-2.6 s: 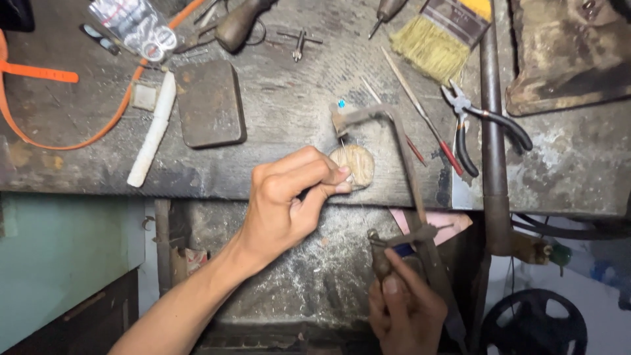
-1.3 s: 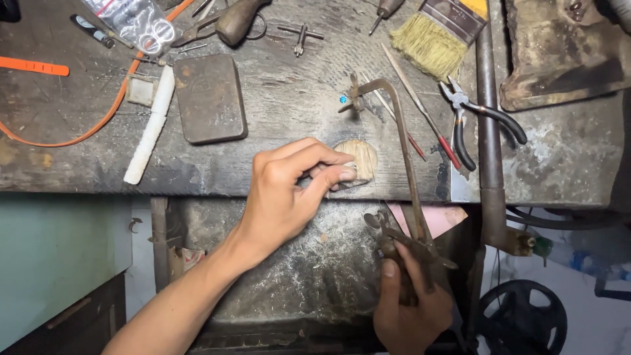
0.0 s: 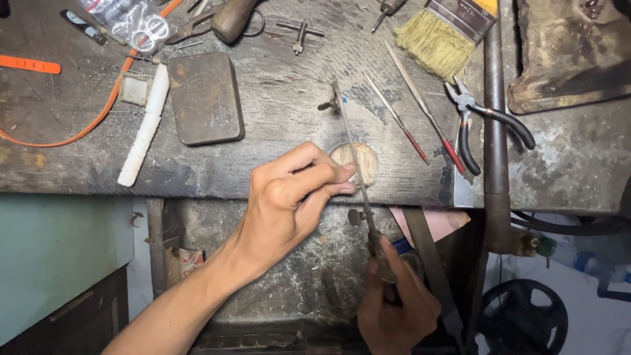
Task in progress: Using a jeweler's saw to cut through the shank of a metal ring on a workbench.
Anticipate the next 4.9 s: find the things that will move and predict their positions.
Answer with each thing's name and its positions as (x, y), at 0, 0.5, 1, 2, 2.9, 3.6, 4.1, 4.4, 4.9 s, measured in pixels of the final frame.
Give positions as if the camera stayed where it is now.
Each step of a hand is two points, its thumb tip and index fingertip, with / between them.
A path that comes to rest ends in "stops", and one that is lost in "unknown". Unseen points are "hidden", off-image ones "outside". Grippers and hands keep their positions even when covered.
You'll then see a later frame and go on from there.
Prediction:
jeweler's saw: (362, 187) (394, 201) (403, 195) (418, 199) (358, 188) (408, 203) (419, 201) (419, 198) (408, 177)
right hand: (376, 260)/(384, 244) (386, 280)/(389, 268) (384, 279)/(387, 267) (387, 278)/(387, 261) (382, 256)/(382, 247) (387, 280)/(390, 267) (388, 280)/(389, 262) (388, 279)/(387, 261) (384, 261)/(387, 242)

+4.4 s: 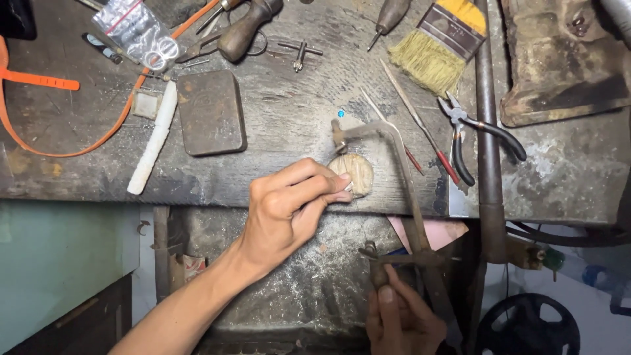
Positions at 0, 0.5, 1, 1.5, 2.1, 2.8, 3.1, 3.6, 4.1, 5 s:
jeweler's saw: (415, 209) (403, 189) (403, 185) (411, 187) (416, 195) (409, 208) (409, 209) (405, 216) (405, 212) (403, 210)
right hand: (384, 289)/(384, 271) (379, 271)/(383, 251) (375, 264)/(383, 242) (379, 268)/(383, 248) (381, 271)/(381, 253) (384, 287)/(375, 262) (384, 289)/(374, 264) (385, 299)/(374, 270) (383, 299)/(374, 272) (381, 296)/(370, 268)

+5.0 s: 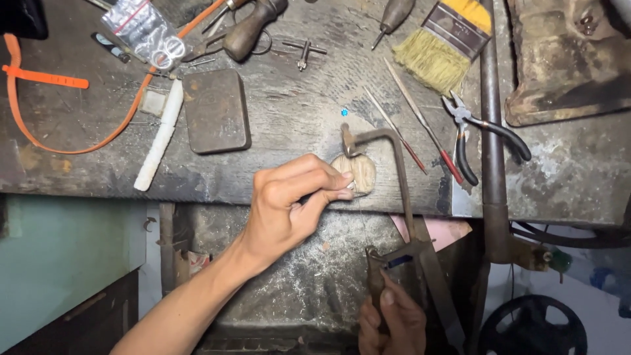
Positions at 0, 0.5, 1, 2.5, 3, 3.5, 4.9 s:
jeweler's saw: (407, 210) (405, 208) (449, 209) (383, 187) (383, 187) (383, 187) (385, 233)
silver ring: (351, 185) (352, 186) (354, 196) (355, 276) (354, 279) (358, 278) (357, 182)
left hand: (344, 185)/(346, 187) (344, 186)/(346, 188) (350, 205)/(351, 198) (352, 293)/(368, 262) (338, 274)/(376, 260) (345, 272)/(380, 262) (350, 183)/(356, 174)
right hand: (385, 296)/(374, 268) (384, 294)/(374, 266) (442, 256)/(468, 242) (400, 338)/(402, 352) outside outside (382, 272)/(394, 251)

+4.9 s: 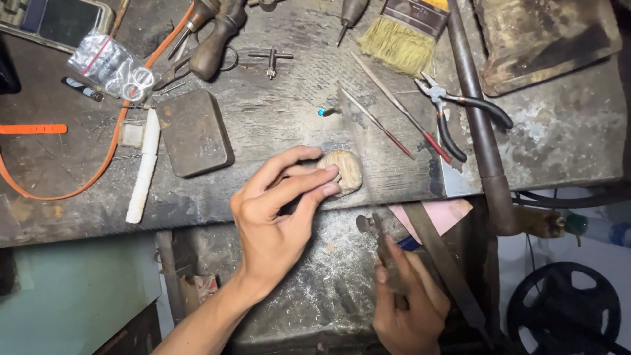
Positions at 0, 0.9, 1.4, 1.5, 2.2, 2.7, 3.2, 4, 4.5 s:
jeweler's saw: (375, 225) (329, 200) (321, 197) (322, 199) (345, 205) (373, 215) (385, 204) (368, 219) (393, 202)
left hand: (330, 181)/(333, 170) (320, 180)/(319, 190) (311, 183)/(316, 195) (310, 183)/(315, 197) (327, 177)/(323, 187) (328, 176)/(328, 184) stops
right hand: (380, 264)/(388, 241) (363, 270)/(373, 242) (353, 266)/(358, 261) (359, 266)/(363, 266) (370, 259)/(375, 250) (381, 278)/(387, 269) (380, 277)/(376, 271) (384, 283)/(389, 291) (385, 280)/(385, 267)

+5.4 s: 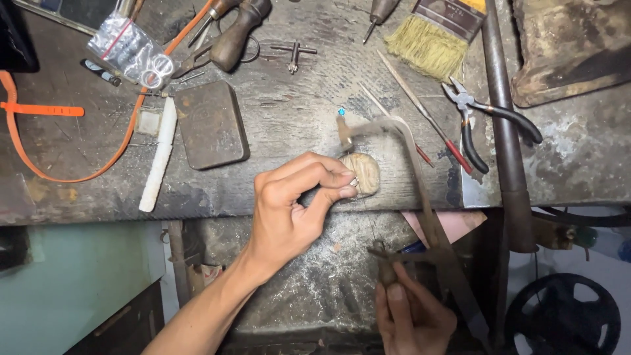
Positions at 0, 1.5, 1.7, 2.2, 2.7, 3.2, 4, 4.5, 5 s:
jeweler's saw: (427, 209) (419, 211) (415, 208) (414, 202) (410, 202) (410, 202) (415, 204) (414, 207) (437, 212)
right hand: (391, 286)/(392, 266) (398, 299)/(391, 268) (397, 298)/(389, 267) (397, 293)/(389, 264) (396, 292)/(389, 263) (398, 292)/(390, 264) (402, 291)/(393, 263) (405, 291)/(394, 265) (409, 298)/(411, 273)

